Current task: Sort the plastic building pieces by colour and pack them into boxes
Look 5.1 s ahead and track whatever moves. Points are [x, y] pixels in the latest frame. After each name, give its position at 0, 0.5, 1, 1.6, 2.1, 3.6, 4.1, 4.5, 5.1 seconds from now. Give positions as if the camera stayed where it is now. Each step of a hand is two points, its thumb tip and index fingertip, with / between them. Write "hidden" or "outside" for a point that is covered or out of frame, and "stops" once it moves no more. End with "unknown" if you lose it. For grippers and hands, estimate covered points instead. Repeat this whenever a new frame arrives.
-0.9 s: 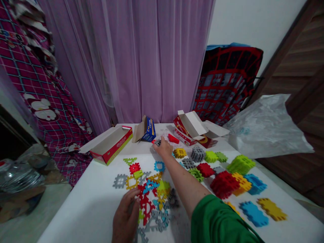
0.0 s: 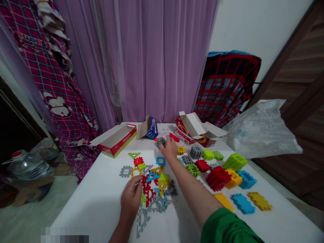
grey square frame piece: [126, 171] [126, 171] [122, 167] [167, 181] [166, 182] [165, 179] [174, 171] [200, 146] [197, 147]
left hand: [140, 183]/[143, 178] [126, 178]/[123, 170] [119, 170]/[120, 172] [165, 184]/[162, 187] [162, 182]/[158, 179] [163, 182]/[158, 175] [154, 177]/[151, 170] [122, 176]/[119, 170] [120, 177]/[119, 170]
right hand: [162, 144]/[166, 136] [174, 184]/[171, 173] [176, 188]/[171, 178] [173, 181]/[169, 177] [171, 184]/[170, 178] [168, 190]/[170, 176] [176, 177]/[179, 168] [200, 146]/[206, 146] [196, 149]/[205, 149]

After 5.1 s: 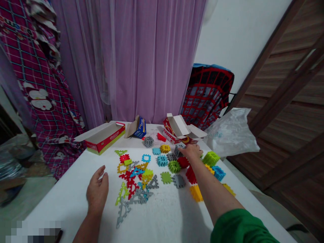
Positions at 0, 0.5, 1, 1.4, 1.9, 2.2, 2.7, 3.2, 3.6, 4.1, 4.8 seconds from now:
yellow square frame piece: [122, 168] [122, 168] [122, 168] [122, 168] [122, 168] [122, 168] [122, 168] [122, 168] [123, 169] [124, 165] [158, 179]
small lime green piece: [128, 162] [128, 162] [128, 162] [128, 162] [128, 162] [128, 162] [128, 162] [115, 156] hidden hidden [110, 164]
left hand: [104, 172]/[104, 167] [105, 172]/[104, 167] [105, 172]/[104, 166] [106, 173]/[107, 168] [109, 174]/[113, 170] [111, 175]/[114, 172] [120, 166]/[118, 161] [116, 159]/[112, 156] [120, 171]/[123, 171] [125, 168]/[121, 170] [158, 176]/[153, 180]
right hand: [179, 147]/[187, 148] [180, 148]/[187, 147] [171, 147]/[169, 145] [153, 190]/[147, 192] [154, 191]/[149, 194] [156, 187]/[152, 192] [155, 188]/[151, 192] [155, 188]/[151, 193] [154, 189]/[150, 193] [154, 189]/[150, 192] [161, 177]/[159, 179]

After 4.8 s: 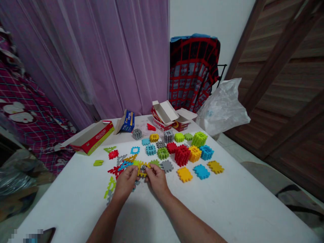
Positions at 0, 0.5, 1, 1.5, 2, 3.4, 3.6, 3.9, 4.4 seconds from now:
yellow square frame piece: [142, 170] [142, 173] [140, 174] [138, 176] [137, 174] [150, 168] stops
left hand: [140, 167]/[139, 171] [138, 169]/[138, 171] [139, 171]/[138, 170] [137, 171]/[134, 177] [135, 173]/[130, 180] [98, 172]/[101, 168] [101, 171]/[105, 168] [125, 173]/[126, 164] [136, 179]/[135, 166]
right hand: [144, 168]/[144, 169] [145, 168]/[146, 164] [143, 171]/[144, 165] [144, 173]/[141, 170] [139, 183]/[138, 173] [149, 174]/[155, 168] stops

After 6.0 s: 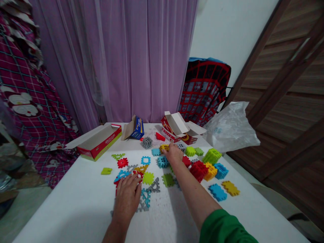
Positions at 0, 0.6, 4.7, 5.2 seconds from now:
right hand: [165, 149]/[170, 147] [169, 153]/[162, 142] unknown

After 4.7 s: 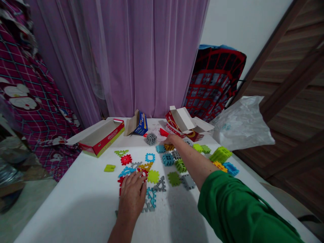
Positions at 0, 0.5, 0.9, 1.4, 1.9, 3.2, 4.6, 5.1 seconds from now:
red square building piece: [126, 159] [126, 159] [126, 159] [126, 159] [126, 159] [126, 159] [126, 161] [124, 166]
left hand: [143, 182]/[146, 177] [143, 183]/[146, 177] [143, 182]/[146, 177] [143, 181]/[145, 175] [143, 179]/[143, 176] [132, 189]/[125, 177] [124, 163]/[126, 162] [126, 169]/[122, 163]

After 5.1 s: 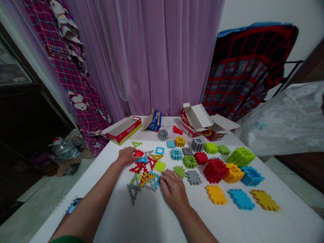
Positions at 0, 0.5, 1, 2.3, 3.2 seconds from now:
red square building piece: [138, 154] [141, 145] [154, 163] [160, 169] [167, 180]
left hand: [139, 157]/[137, 152] [141, 146]/[139, 150] [155, 161]/[153, 159] [157, 168]/[153, 168] [165, 180]/[162, 178]
right hand: [162, 180]/[159, 179] [163, 180]/[159, 180] [168, 176]/[165, 168] [162, 179]/[166, 166] [171, 173]/[169, 166]

